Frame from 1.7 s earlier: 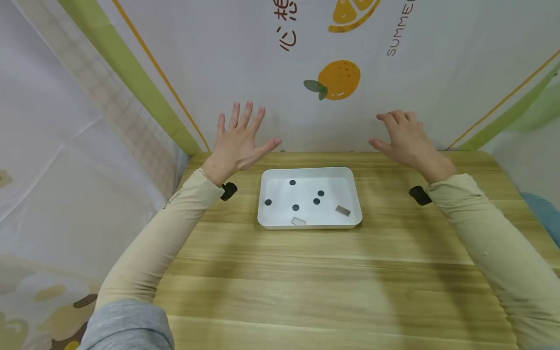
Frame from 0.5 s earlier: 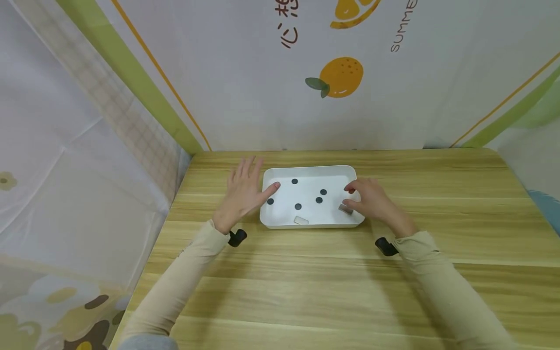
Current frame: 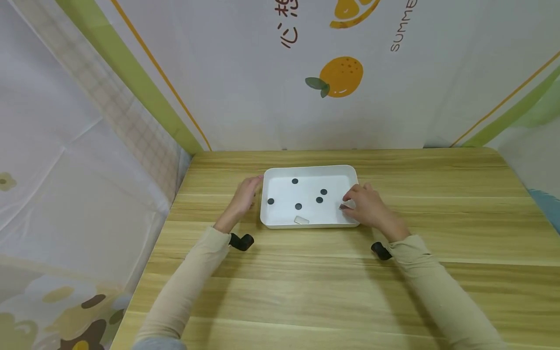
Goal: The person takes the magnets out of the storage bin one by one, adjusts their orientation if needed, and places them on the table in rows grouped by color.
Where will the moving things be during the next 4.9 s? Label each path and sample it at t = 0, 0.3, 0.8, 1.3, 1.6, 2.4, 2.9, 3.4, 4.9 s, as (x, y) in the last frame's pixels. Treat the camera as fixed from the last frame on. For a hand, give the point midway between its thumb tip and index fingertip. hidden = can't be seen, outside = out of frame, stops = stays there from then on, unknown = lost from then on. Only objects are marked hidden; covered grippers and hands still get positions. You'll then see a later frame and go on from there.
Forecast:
silver rectangular magnet: (344, 207) (346, 207) (346, 207) (344, 207) (343, 207) (343, 208) (343, 209) (343, 209) (360, 192)
left hand: (255, 176) (257, 186) (263, 198) stops
right hand: (339, 207) (341, 210) (343, 213) (342, 213) (342, 212) (344, 210) (343, 212) (342, 211) (356, 194)

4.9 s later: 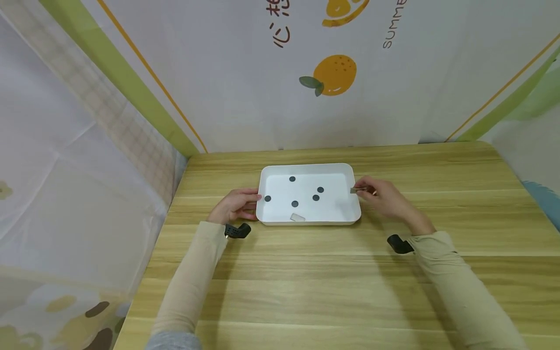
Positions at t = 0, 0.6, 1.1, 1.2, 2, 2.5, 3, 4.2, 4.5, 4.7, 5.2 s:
silver rectangular magnet: (356, 190) (368, 189) (377, 190) (376, 190) (369, 186) (369, 186) (369, 184) stops
right hand: (352, 192) (363, 189) (373, 189) (373, 190) (365, 186) (365, 185) (366, 184) (365, 182) (365, 181) (365, 181) (369, 178)

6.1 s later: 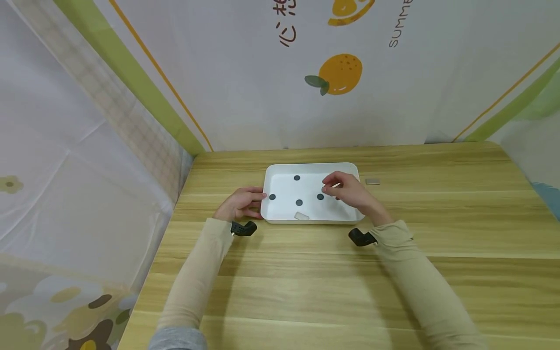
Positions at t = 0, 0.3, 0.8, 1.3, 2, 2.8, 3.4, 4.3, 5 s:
silver rectangular magnet: (302, 216) (302, 216) (302, 216) (300, 215) (303, 210) (303, 208) (304, 207) (306, 205) (309, 205)
right hand: (320, 187) (305, 198) (297, 213) (298, 216) (301, 213) (300, 211) (300, 211) (301, 210) (305, 208)

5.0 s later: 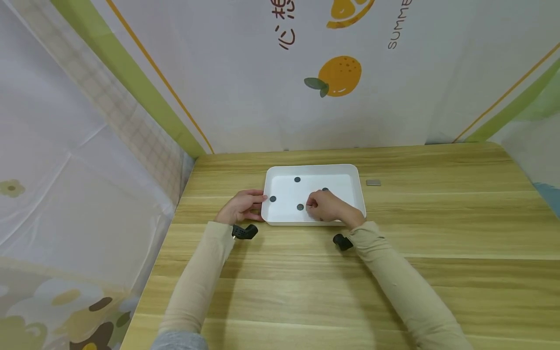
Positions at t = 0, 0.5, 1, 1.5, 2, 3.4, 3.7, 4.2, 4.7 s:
silver rectangular magnet: (310, 206) (319, 200) (337, 193) (357, 184) (376, 181) (402, 183) (405, 183) stops
right hand: (306, 210) (311, 202) (330, 196) (350, 187) (370, 184) (394, 185) (399, 185) stops

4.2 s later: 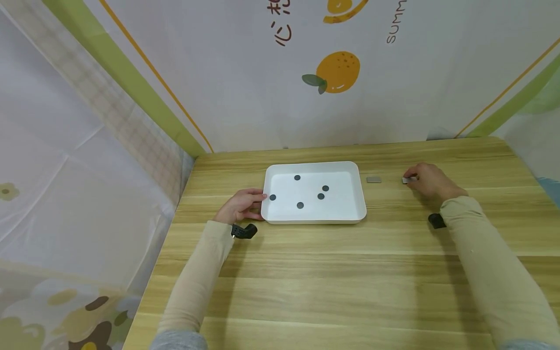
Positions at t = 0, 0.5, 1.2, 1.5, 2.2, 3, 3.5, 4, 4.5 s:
right hand: (402, 181) (402, 180) (404, 179) (405, 179) (382, 164) (324, 187) (303, 200) (296, 204) (295, 206)

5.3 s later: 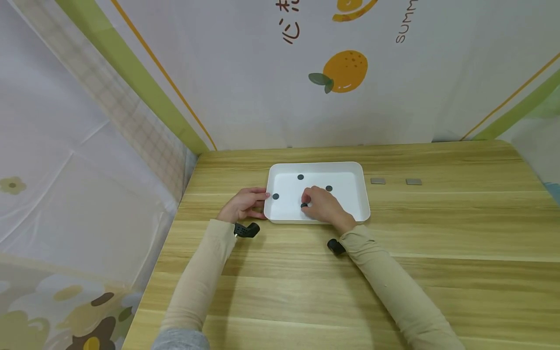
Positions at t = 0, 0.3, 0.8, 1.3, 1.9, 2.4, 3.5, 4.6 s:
black round magnet: (304, 205) (304, 205) (308, 201) (312, 196) (314, 197) (316, 196) (328, 187) (355, 179)
right hand: (301, 207) (301, 207) (303, 201) (306, 198) (308, 199) (309, 198) (322, 190) (350, 181)

